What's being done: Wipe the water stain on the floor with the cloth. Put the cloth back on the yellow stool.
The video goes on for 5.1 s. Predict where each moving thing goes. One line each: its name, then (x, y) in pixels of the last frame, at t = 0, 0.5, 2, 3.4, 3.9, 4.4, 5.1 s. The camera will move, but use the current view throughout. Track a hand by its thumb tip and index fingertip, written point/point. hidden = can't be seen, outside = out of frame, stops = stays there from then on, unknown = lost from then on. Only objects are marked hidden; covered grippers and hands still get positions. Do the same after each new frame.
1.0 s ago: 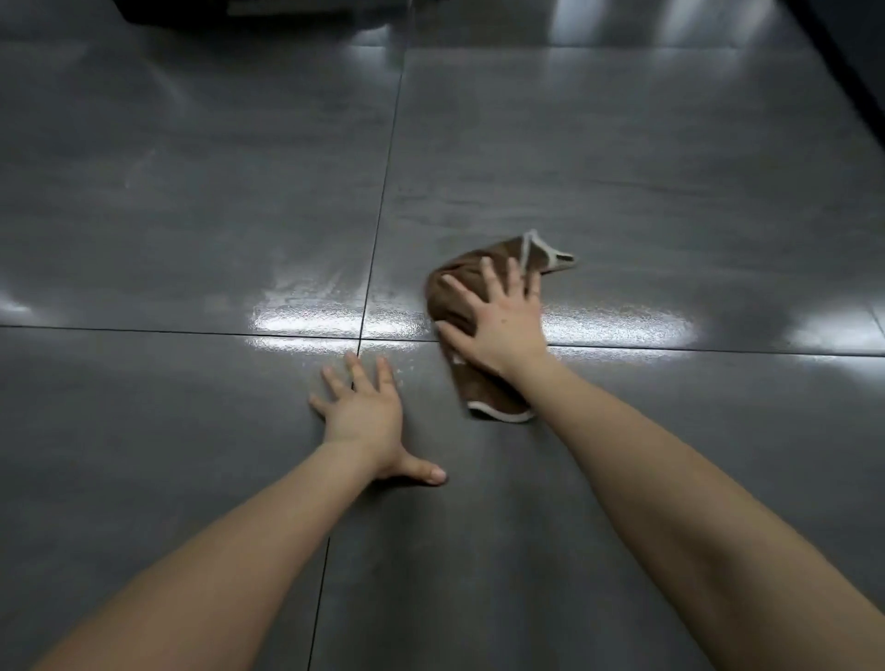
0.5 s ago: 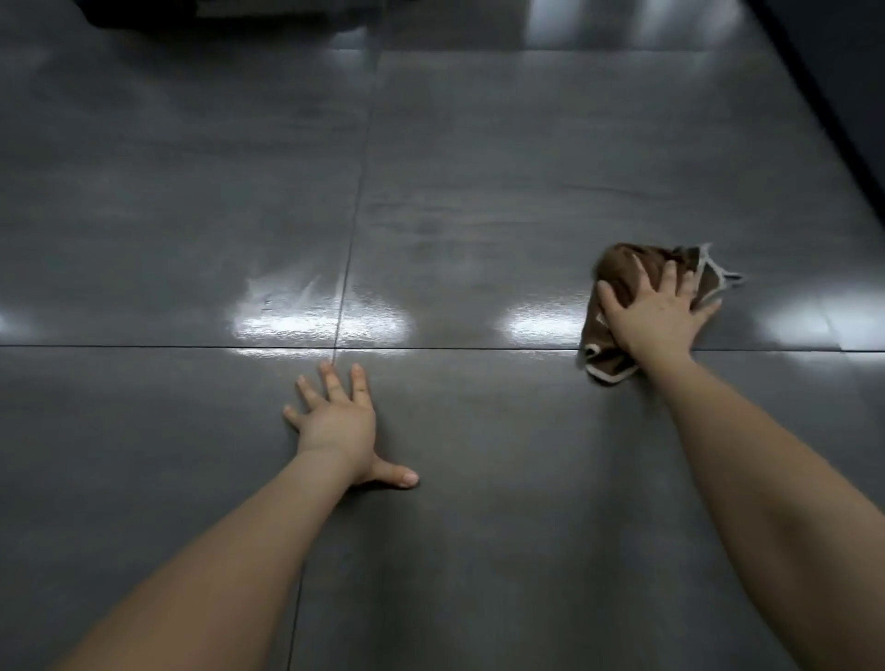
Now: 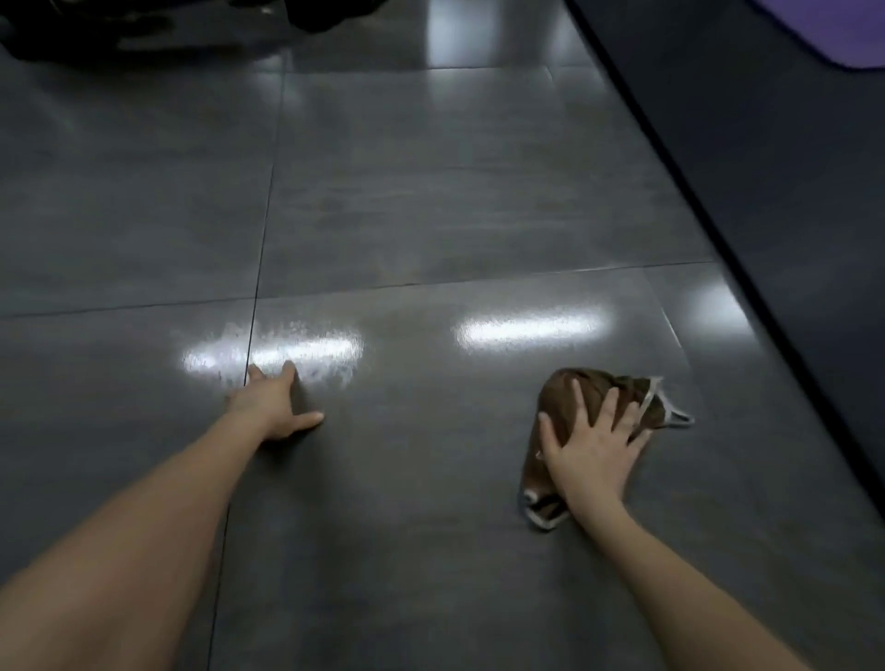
brown cloth with white trim: (588, 432) outside hidden hidden hidden hidden hidden
left hand: (326, 411)/(287, 362) (100, 484)/(101, 446) unknown
right hand: (542, 416)/(574, 388) outside unknown

